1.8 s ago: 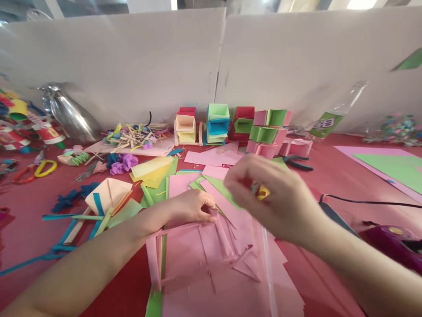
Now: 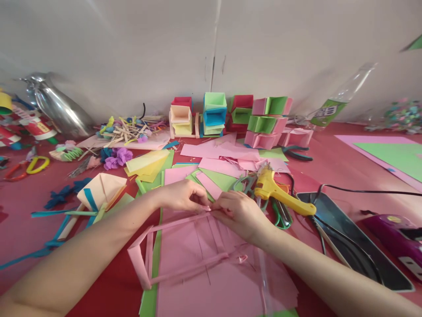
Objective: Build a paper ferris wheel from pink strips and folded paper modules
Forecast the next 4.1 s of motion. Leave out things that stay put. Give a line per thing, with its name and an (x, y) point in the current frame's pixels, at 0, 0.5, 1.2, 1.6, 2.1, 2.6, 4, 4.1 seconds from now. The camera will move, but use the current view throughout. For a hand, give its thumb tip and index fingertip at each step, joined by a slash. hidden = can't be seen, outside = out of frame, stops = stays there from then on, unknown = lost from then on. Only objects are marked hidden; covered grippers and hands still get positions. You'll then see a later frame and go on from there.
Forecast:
pink paper strip frame: (183, 245) (182, 244) (184, 245) (185, 248) (171, 232) (167, 238) stops
left hand: (208, 212)/(209, 211) (202, 206)/(215, 201) (211, 222)/(225, 223) (199, 220)/(209, 195) (197, 264)/(199, 258) (202, 252)/(202, 251) (201, 243)/(200, 220) (201, 243)/(200, 220)
right hand: (213, 210)/(213, 212) (211, 211)/(207, 209) (213, 211)/(213, 217) (212, 211)/(210, 214) (215, 224)/(219, 229) (207, 230)/(202, 227) (210, 236)/(196, 221) (209, 236)/(195, 223)

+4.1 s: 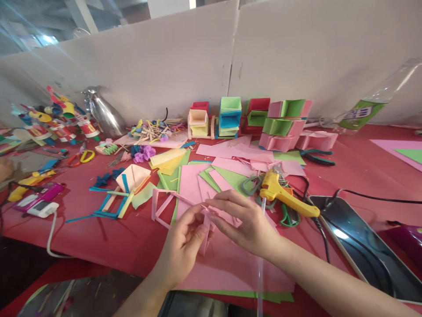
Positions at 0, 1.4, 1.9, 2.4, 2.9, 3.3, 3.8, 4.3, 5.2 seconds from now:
pink paper strip frame: (181, 214) (196, 219) (200, 219) (201, 232) (200, 236) (200, 233) (200, 230) (199, 226) (200, 225)
left hand: (208, 222)/(209, 206) (167, 203)/(171, 198) (166, 197)/(171, 202) (219, 190)/(230, 191) (212, 205)/(216, 202) (211, 201)/(213, 200) (217, 192)/(227, 194) (212, 203)/(212, 198) (212, 201)/(215, 203)
right hand: (215, 217)/(205, 205) (218, 196)/(212, 191) (223, 191)/(219, 192) (224, 192)/(216, 193) (223, 194)/(214, 194) (223, 194)/(213, 194) (223, 193)/(214, 193) (225, 190)/(216, 190) (222, 194)/(221, 205)

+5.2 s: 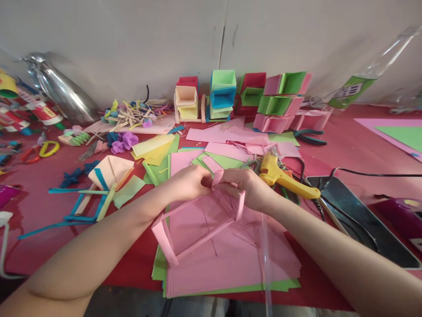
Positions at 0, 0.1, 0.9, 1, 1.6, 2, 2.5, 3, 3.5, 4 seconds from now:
left hand: (209, 191)/(213, 192) (210, 191)/(211, 193) (213, 192)/(214, 193) (212, 192)/(213, 193) (209, 191)/(210, 194) (208, 191)/(204, 193) (213, 191)/(205, 193) (211, 192)/(204, 193) (212, 190)/(206, 192) (213, 189)/(211, 192)
right hand: (221, 183)/(221, 195) (221, 183)/(220, 194) (224, 198)/(220, 202) (225, 198)/(222, 202) (257, 222)/(219, 182) (240, 210)/(212, 187) (233, 196)/(213, 181) (230, 201)/(214, 182) (229, 188)/(222, 180) (227, 187)/(224, 181)

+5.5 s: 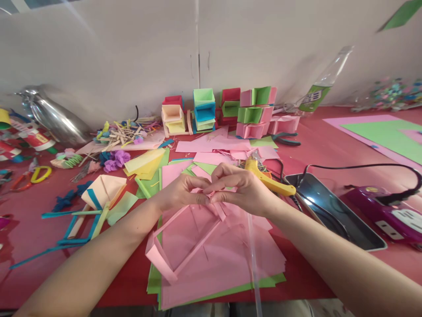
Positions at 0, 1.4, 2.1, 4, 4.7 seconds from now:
pink paper strip frame: (185, 234) (187, 230) (182, 226) (186, 223) (183, 226)
yellow hot glue gun: (265, 178) (268, 208) (240, 218) hidden (269, 173)
left hand: (213, 201)/(216, 199) (207, 188)/(211, 188) (208, 187)/(217, 183) (195, 181)/(212, 176) (204, 182)/(213, 184)
right hand: (210, 201)/(203, 193) (254, 214)/(251, 208) (241, 214)/(246, 220) unknown

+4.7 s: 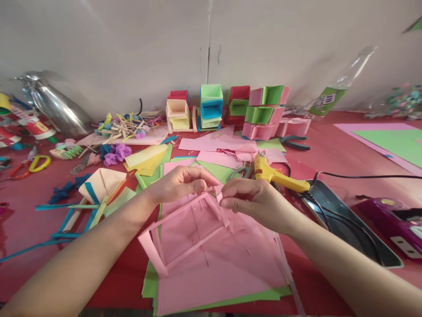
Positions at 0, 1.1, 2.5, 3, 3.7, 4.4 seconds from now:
pink paper strip frame: (185, 229) (186, 231) (160, 193) (210, 179) (209, 181) (205, 181)
left hand: (209, 184)/(218, 185) (218, 190)/(223, 186) (111, 177)/(118, 168) (186, 165)/(189, 162) (182, 170)/(185, 165) (253, 202)/(229, 167)
right hand: (221, 202)/(223, 207) (219, 198)/(223, 199) (211, 169)/(211, 179) (242, 163)/(242, 168) (237, 166)/(237, 166) (238, 165)/(235, 167)

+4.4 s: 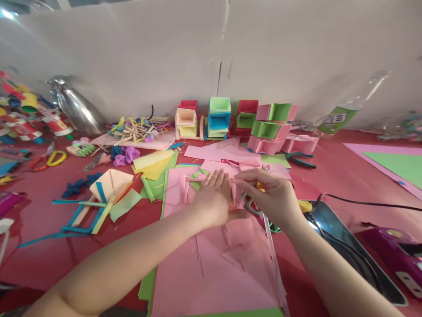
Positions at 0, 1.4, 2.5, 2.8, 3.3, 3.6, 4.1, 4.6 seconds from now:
pink paper strip frame: (206, 192) (204, 198) (205, 198) (204, 197) (204, 198) (201, 203) (198, 209) (195, 210)
left hand: (251, 217)/(230, 179) (241, 209)/(226, 181) (238, 221)/(235, 200) (236, 222)/(235, 192) (237, 213)/(237, 199) (231, 233)/(228, 196) (232, 235)/(236, 235) (223, 238)/(228, 239)
right hand: (239, 181)/(235, 181) (235, 185)/(232, 180) (238, 191)/(233, 192) (238, 189)/(235, 192) (240, 188)/(234, 190) (238, 196)/(231, 193) (235, 200)/(227, 198) (230, 201)/(223, 195)

